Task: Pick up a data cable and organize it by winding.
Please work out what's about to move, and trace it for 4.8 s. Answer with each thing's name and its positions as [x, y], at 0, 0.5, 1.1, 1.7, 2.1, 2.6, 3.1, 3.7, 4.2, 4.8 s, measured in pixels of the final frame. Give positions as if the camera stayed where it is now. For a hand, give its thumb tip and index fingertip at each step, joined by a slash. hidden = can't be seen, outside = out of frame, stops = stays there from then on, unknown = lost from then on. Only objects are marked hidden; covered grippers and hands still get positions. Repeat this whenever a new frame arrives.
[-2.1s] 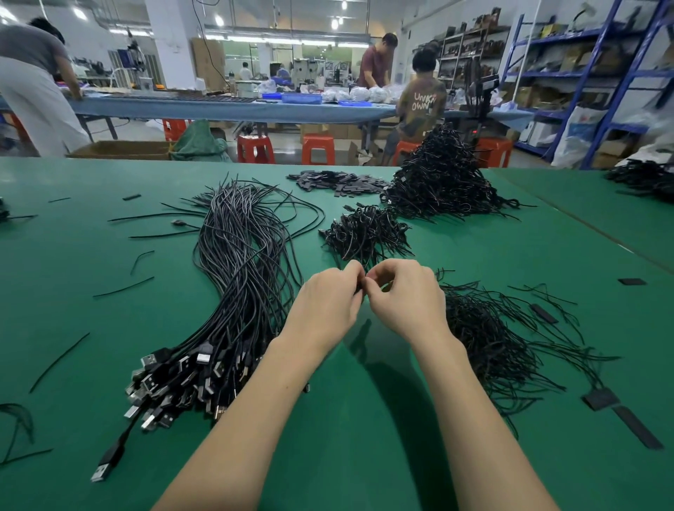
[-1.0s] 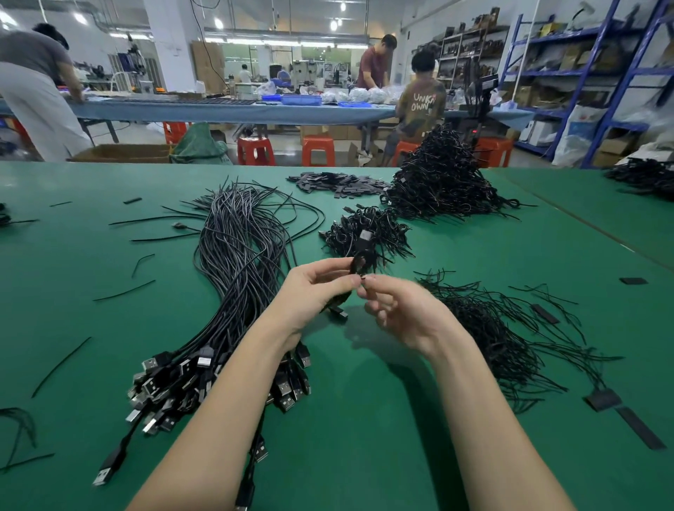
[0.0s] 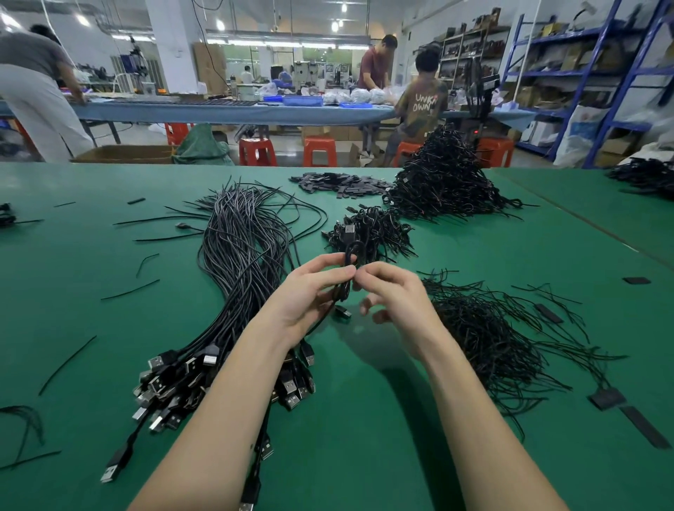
black USB data cable: [348, 263] [335, 271] [337, 276] [337, 273] [370, 217] [364, 223] hidden hidden hidden hidden
black USB data cable: [340, 312] [340, 312] [340, 312] [340, 312] [340, 312] [340, 312] [339, 311] [366, 284] [342, 306] [345, 302]
left hand: [358, 274]/[360, 261] [347, 276]/[347, 266] [346, 279]/[349, 270] [345, 258]/[332, 261] [375, 211]/[368, 211] [361, 225]/[361, 213] [331, 266]/[350, 271] [373, 286]/[352, 308] [306, 235]/[308, 255] [344, 256]/[375, 268]
right hand: [357, 274]/[357, 282] [353, 280]/[353, 280] [351, 283]/[356, 284] [366, 284]/[362, 304] [367, 293]/[369, 307] [365, 301]/[367, 315] [351, 313]/[356, 306] [399, 254]/[377, 280] [358, 284]/[346, 325] [377, 275]/[370, 270]

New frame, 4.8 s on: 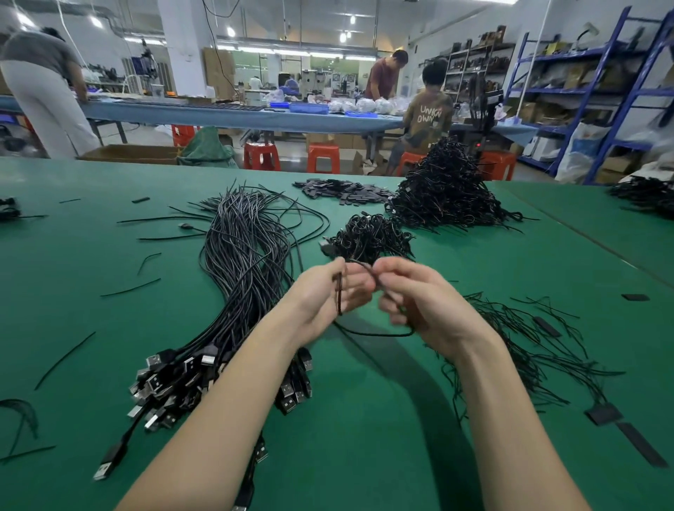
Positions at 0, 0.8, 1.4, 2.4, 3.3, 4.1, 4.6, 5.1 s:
black USB data cable: [343, 306] [356, 285] [342, 309] [357, 281] [370, 275] [362, 279] [365, 282] [367, 285]
left hand: [344, 260]/[374, 274] [340, 255]/[360, 269] [361, 285]/[372, 316] [347, 249]/[344, 270] [365, 283]/[375, 291] [355, 279]/[356, 286] stops
right hand: [376, 280]/[370, 274] [365, 274]/[369, 266] [379, 278]/[378, 270] [374, 264]/[358, 274] [370, 274]/[373, 261] [423, 331]/[426, 326] [420, 326]/[413, 324] [422, 322]/[421, 318]

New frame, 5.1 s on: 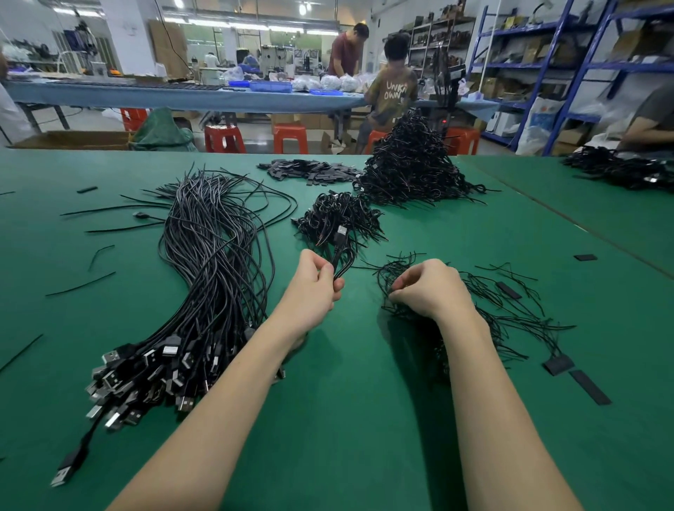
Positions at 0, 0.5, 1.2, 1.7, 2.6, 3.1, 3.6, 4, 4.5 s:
black USB data cable: [336, 263] [334, 258] [334, 261] [320, 252] [318, 268] [333, 260] [351, 247] [325, 261] [338, 252]
black twist tie: [388, 295] [337, 269] [333, 272] [333, 268] [339, 265] [345, 253] [353, 258] [329, 259] [341, 261]
left hand: [326, 263]/[326, 269] [326, 260]/[325, 266] [326, 258]/[322, 269] [315, 246]/[313, 259] [335, 266]/[328, 263] [344, 262]/[342, 255] [342, 260]/[349, 233] [327, 262]/[332, 255] [336, 259]/[336, 256]
right hand: [393, 296]/[391, 292] [348, 266]/[334, 263] [338, 268]/[331, 247] [336, 270]/[337, 267] [341, 267]/[348, 260] [345, 256]/[348, 262] [350, 254]/[348, 259] [332, 258]/[333, 261] [347, 254]/[342, 255]

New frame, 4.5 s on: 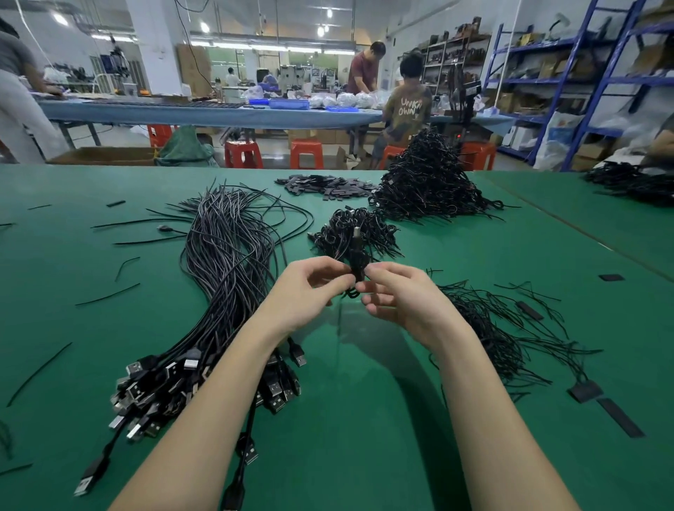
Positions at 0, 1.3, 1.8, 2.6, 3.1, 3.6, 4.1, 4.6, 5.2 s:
black USB data cable: [356, 270] [348, 284] [344, 283] [340, 269] [356, 216] hidden hidden hidden hidden
black USB data cable: [295, 350] [295, 350] [295, 350] [295, 350] [295, 350] [295, 350] [287, 346] [335, 259] [342, 296]
left hand: [354, 276]/[354, 274] [344, 280]/[351, 281] [339, 277]/[345, 280] [339, 264]/[342, 262] [347, 210]/[350, 208] [339, 265]/[335, 277] [313, 264]/[320, 292] [335, 225]/[331, 257] [332, 222]/[321, 256]
right hand: [364, 272]/[360, 273] [355, 278]/[356, 285] [354, 282]/[353, 285] [373, 277]/[363, 286] [386, 279]/[384, 283] [378, 283]/[374, 283] [289, 354]/[299, 349] [372, 254]/[318, 280] [366, 292]/[369, 288]

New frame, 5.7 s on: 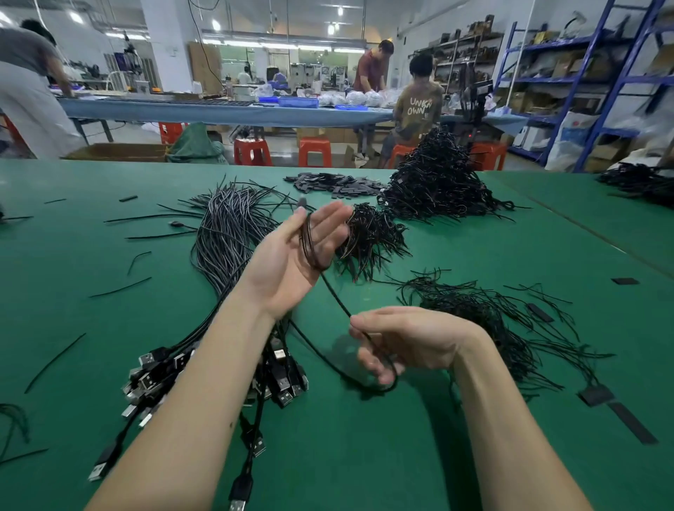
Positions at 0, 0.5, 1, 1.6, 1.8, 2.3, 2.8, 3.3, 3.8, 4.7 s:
black USB data cable: [320, 269] [336, 263] [337, 310] [346, 279] [366, 278] [366, 270] [374, 279] [363, 275] [358, 274] [370, 277]
black twist tie: hidden hidden hidden hidden hidden hidden hidden hidden [390, 282] [367, 265]
left hand: [312, 210]/[348, 211] [324, 219]/[365, 224] [353, 286]/[360, 329] [345, 244]/[365, 261] [358, 248]/[356, 266] [365, 265]/[374, 270] [367, 273]/[371, 271] [346, 276]/[353, 276] [345, 272]/[349, 274] [357, 265]/[363, 272]
right hand: [344, 330]/[362, 338] [348, 309]/[355, 296] [387, 273]/[394, 274] [362, 287]/[357, 287] [381, 250]/[364, 262] [378, 261]/[373, 258] [376, 266]/[377, 268] [394, 284]/[396, 278] [400, 283]/[400, 287] [367, 268]/[368, 262]

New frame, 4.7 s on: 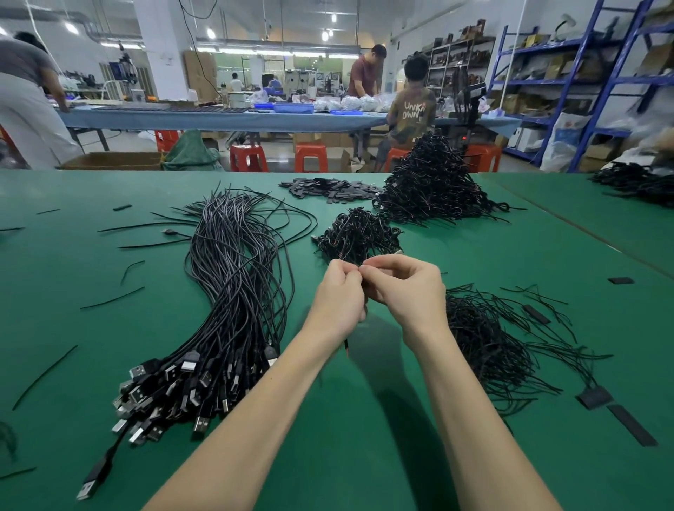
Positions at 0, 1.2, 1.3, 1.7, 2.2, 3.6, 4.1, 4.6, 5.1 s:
black USB data cable: [364, 282] [370, 321] [367, 303] [348, 283] [356, 281] [347, 279] [340, 275] stops
black twist tie: [361, 271] [374, 302] [369, 291] [368, 274] [372, 275] [356, 268] [350, 262] stops
left hand: [352, 270]/[357, 278] [372, 309]/[363, 316] [364, 295]/[360, 298] [364, 275]/[369, 274] [370, 279]/[373, 274] [355, 269]/[356, 262] [347, 260]/[346, 257] stops
right hand: [361, 273]/[362, 267] [377, 298]/[399, 281] [372, 286]/[389, 280] [369, 279]/[370, 279] [373, 274]/[373, 280] [357, 269]/[362, 268] [355, 276]/[356, 256] [360, 278]/[358, 259] [353, 265]/[353, 268]

